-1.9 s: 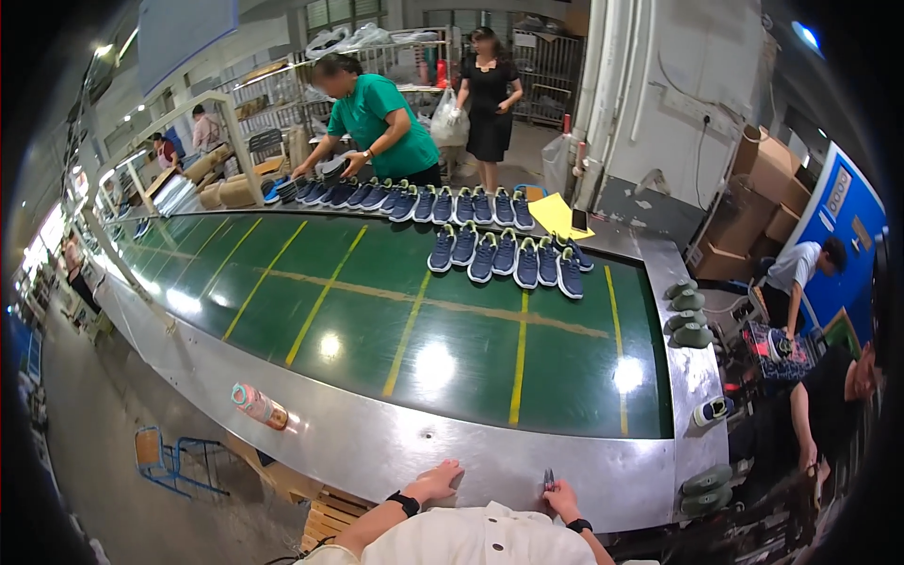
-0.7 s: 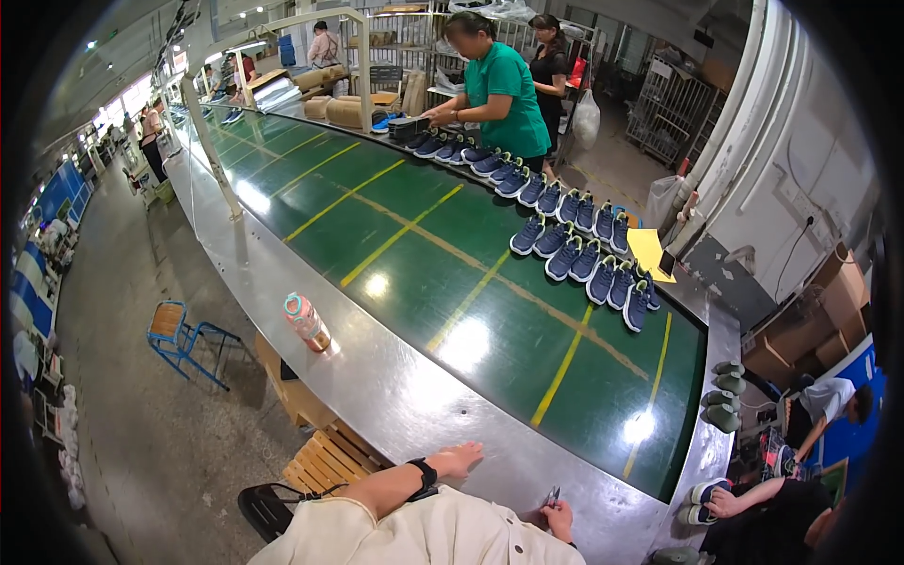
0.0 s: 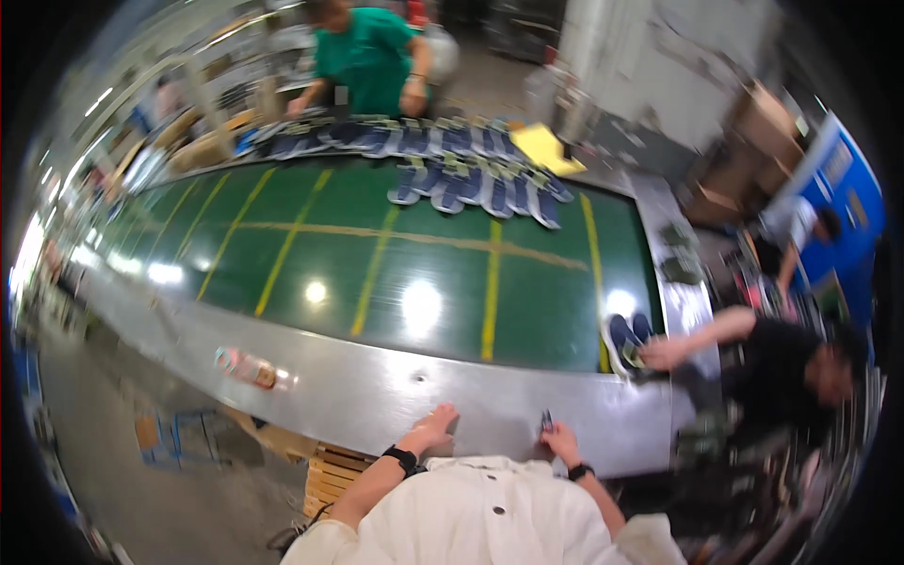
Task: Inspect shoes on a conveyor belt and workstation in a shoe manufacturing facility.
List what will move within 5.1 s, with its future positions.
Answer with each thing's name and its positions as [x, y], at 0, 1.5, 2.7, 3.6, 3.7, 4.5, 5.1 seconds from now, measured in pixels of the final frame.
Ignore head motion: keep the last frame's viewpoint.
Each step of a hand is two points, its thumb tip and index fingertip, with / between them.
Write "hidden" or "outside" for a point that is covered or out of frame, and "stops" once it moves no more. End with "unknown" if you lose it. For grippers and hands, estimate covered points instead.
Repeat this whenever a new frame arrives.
small thread snips: [547, 422] hidden [573, 394] [550, 405] [550, 404] [554, 394] hidden
navy sneaker with white sole: [620, 346] [573, 346] [507, 359] [469, 392] [470, 392] [479, 377] [462, 386]
navy sneaker with white sole: [644, 339] [600, 344] [547, 385] [530, 396] [530, 396] [515, 370] [501, 396]
left hand: [450, 440]/[459, 415] [508, 392]/[497, 385] [493, 338]/[515, 344] [470, 373]/[457, 353] [476, 373]/[461, 353] [500, 357]/[523, 359] [496, 408]/[485, 387]
right hand: [544, 436]/[548, 434] [587, 374]/[595, 375] [562, 397]/[572, 387] [540, 419]/[550, 400] [539, 418]/[549, 399] [540, 406]/[548, 377] [534, 412]/[537, 399]

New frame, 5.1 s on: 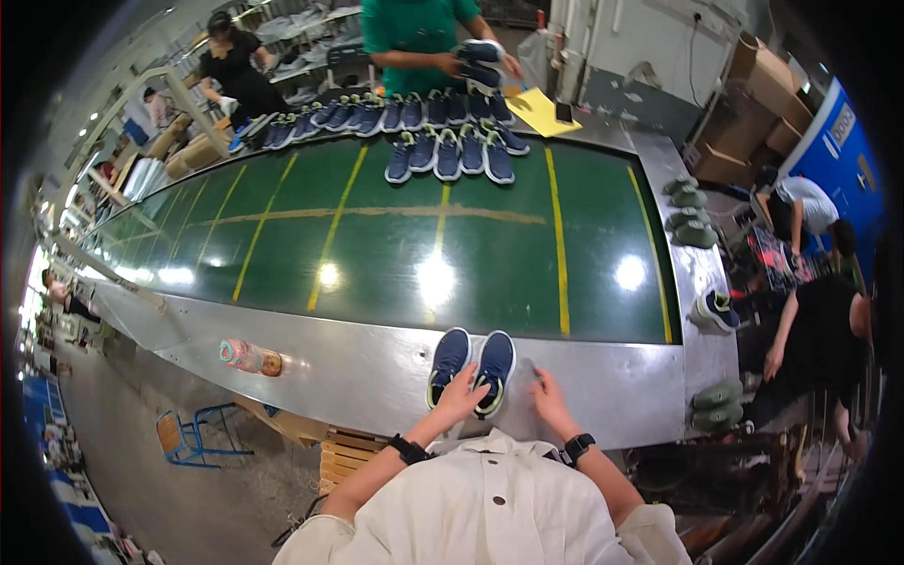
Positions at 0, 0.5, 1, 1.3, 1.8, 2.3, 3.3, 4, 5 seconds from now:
small thread snips: hidden hidden hidden [567, 388] [567, 388] [567, 388] [567, 388] [567, 376] [607, 379]
navy sneaker with white sole: [449, 366] [458, 360] [475, 355] [469, 355] [585, 267] [622, 205] [589, 191] stops
navy sneaker with white sole: [493, 371] [493, 371] [507, 366] [500, 353] [609, 232] [653, 188] stops
left hand: [486, 387]/[475, 364] [459, 384]/[447, 370] [479, 375]/[474, 371] [445, 353]/[454, 363] [448, 364]/[436, 374] [441, 367]/[427, 376] [458, 371]/[441, 357] [458, 412]/[447, 395] [458, 417]/[451, 396]
right hand: [531, 388]/[533, 374] [520, 398]/[518, 372] [490, 416]/[482, 391] [476, 398]/[478, 384] [609, 231]/[604, 233] [599, 190]/[603, 186] [563, 403]/[568, 394] [560, 389]/[569, 381] [580, 380]/[580, 386]

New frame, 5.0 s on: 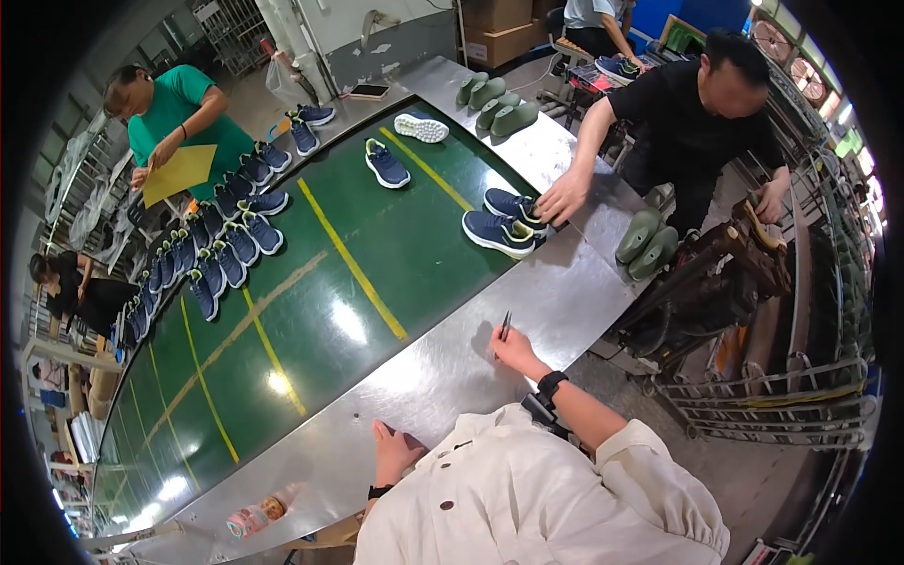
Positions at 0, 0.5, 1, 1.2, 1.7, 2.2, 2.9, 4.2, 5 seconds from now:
navy sneaker with white sole: [497, 233] [486, 237] [467, 253] [431, 326] [410, 378] [372, 374] [400, 391] [401, 381] [401, 390]
navy sneaker with white sole: [516, 210] [506, 211] [497, 231] [456, 294] [434, 361] [418, 379] [456, 350] [450, 352] [431, 369]
left hand: [421, 450]/[401, 438] [423, 451]/[402, 445] [419, 416]/[402, 408] [428, 365]/[408, 366] [425, 401]/[390, 380] [402, 402]/[348, 376] [410, 410]/[379, 392] [427, 398]/[392, 384] [421, 406]/[397, 382]
right hand: [491, 340]/[496, 344] [523, 255]/[521, 242] [490, 268]/[495, 259] [464, 339]/[471, 327] [443, 382]/[445, 382] [420, 366]/[419, 362] [471, 366]/[471, 342] [465, 365]/[455, 348] [459, 370]/[447, 358]

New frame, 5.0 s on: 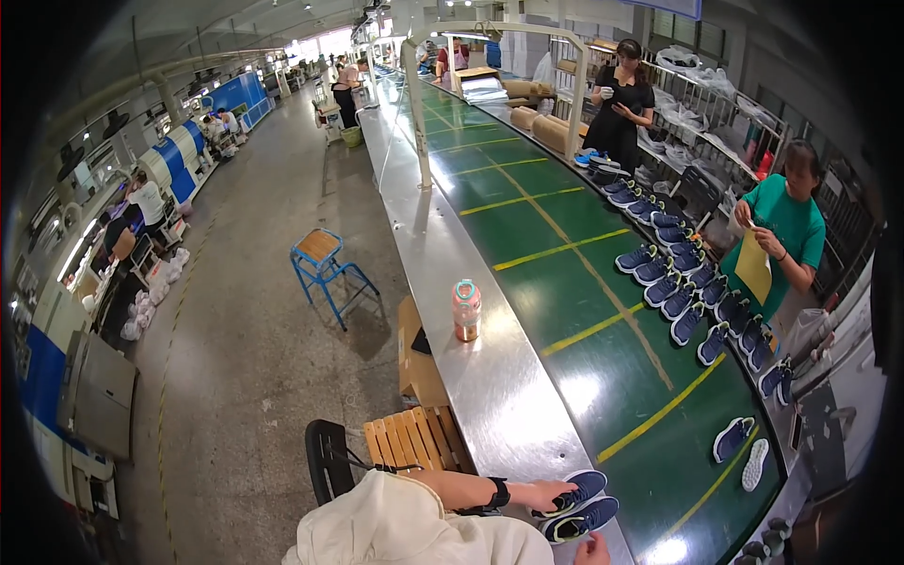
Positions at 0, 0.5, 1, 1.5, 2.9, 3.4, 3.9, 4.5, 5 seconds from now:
navy sneaker with white sole: [756, 465] [756, 465] [756, 465] [756, 465] [752, 447] [740, 426] stops
navy sneaker with white sole: [572, 493] [573, 493] [575, 491] [582, 492] [753, 486] stops
navy sneaker with white sole: [582, 520] [587, 516] [588, 517] [602, 516] [765, 492] stops
left hand: [551, 507]/[577, 487] [550, 507]/[574, 486] [553, 525]/[573, 498] outside [553, 519]/[547, 466] [551, 519]/[549, 466] [566, 516]/[566, 466] [553, 511]/[581, 462] [549, 501]/[582, 456]
right hand: [577, 544]/[588, 534] [533, 523]/[552, 509] [537, 522]/[550, 511] [564, 508]/[574, 506] [726, 459]/[740, 459] [678, 484]/[687, 473] outside outside outside

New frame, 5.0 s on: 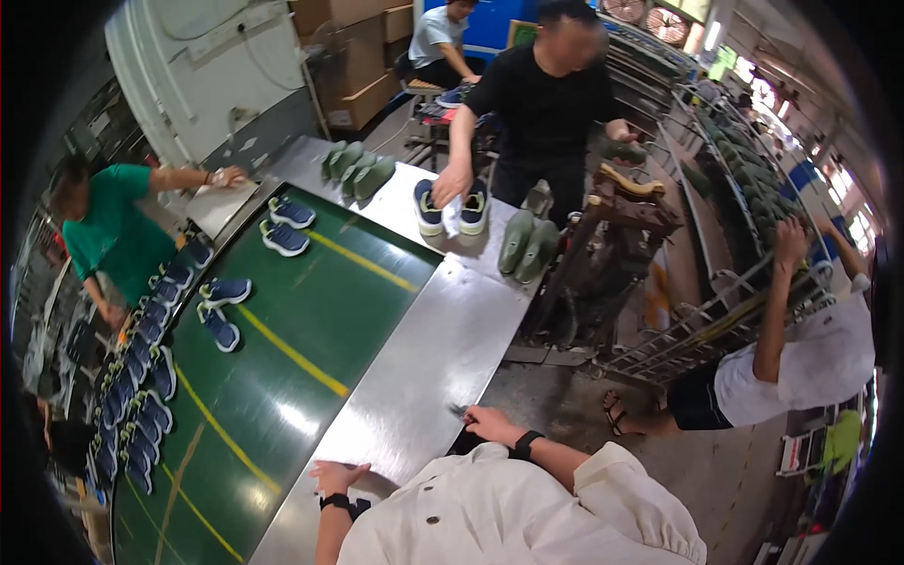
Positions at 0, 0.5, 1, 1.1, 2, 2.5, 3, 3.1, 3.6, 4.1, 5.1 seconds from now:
small thread snips: [460, 412] [459, 408] [456, 395] [457, 380] [390, 291] hidden hidden hidden [413, 415] [413, 381] hidden
navy sneaker with white sole: [428, 209] [428, 209] [428, 209] [428, 209] [368, 292] [356, 387] [369, 409] [369, 408] [369, 408] [370, 410] [323, 382]
navy sneaker with white sole: [473, 209] [473, 209] [473, 209] [473, 209] [387, 265] [380, 362] [388, 383] [389, 383] [396, 377] [407, 380] [431, 299]
right hand: [468, 426]/[468, 418] [466, 424]/[465, 415] [463, 407]/[464, 401] [459, 395]/[462, 391] [403, 308]/[397, 297] [410, 415]/[403, 401] [416, 439]/[406, 425] [416, 440]/[405, 426] [419, 428]/[413, 413] [422, 393]/[415, 367] [419, 330]/[377, 380]

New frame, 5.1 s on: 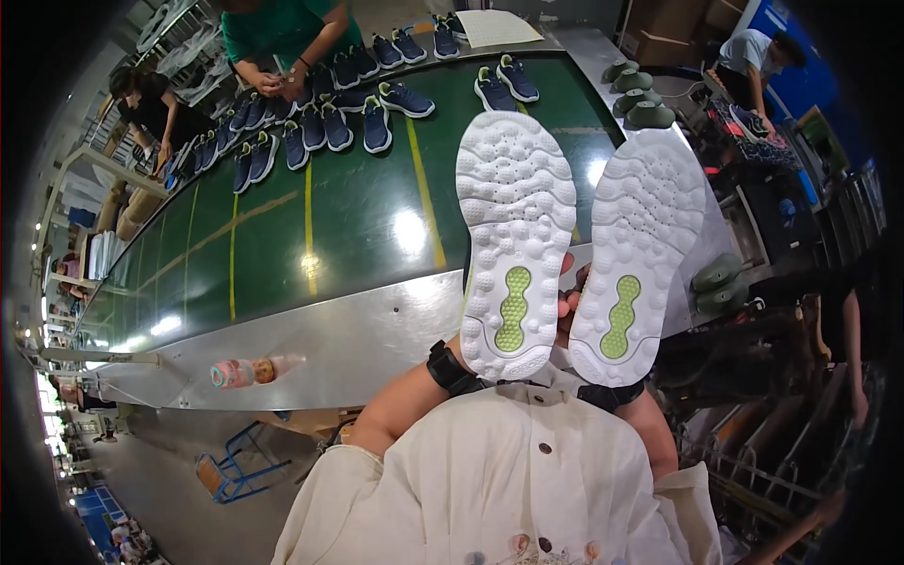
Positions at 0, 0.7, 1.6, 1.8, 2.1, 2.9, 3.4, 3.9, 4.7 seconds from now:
navy sneaker with white sole: [514, 243] [552, 247] [509, 299] stops
navy sneaker with white sole: [636, 254] [664, 275] [552, 302] [552, 301] [551, 299] [562, 306] [555, 297] [549, 296] [548, 299]
left hand: [499, 257]/[557, 256] [540, 270]/[580, 267] [499, 323]/[488, 293] [497, 326]/[488, 293] [502, 327]/[488, 290] [503, 322]/[492, 285] [501, 332]/[498, 298] [534, 359]/[533, 339] [533, 356]/[533, 340]
right hand: [645, 281]/[581, 291] [658, 292]/[614, 283] [549, 331]/[556, 329] [548, 333]/[556, 332] [547, 331]/[554, 325] [559, 330]/[565, 333] [529, 339]/[529, 334] [558, 315]/[559, 320] [564, 313]/[571, 311]

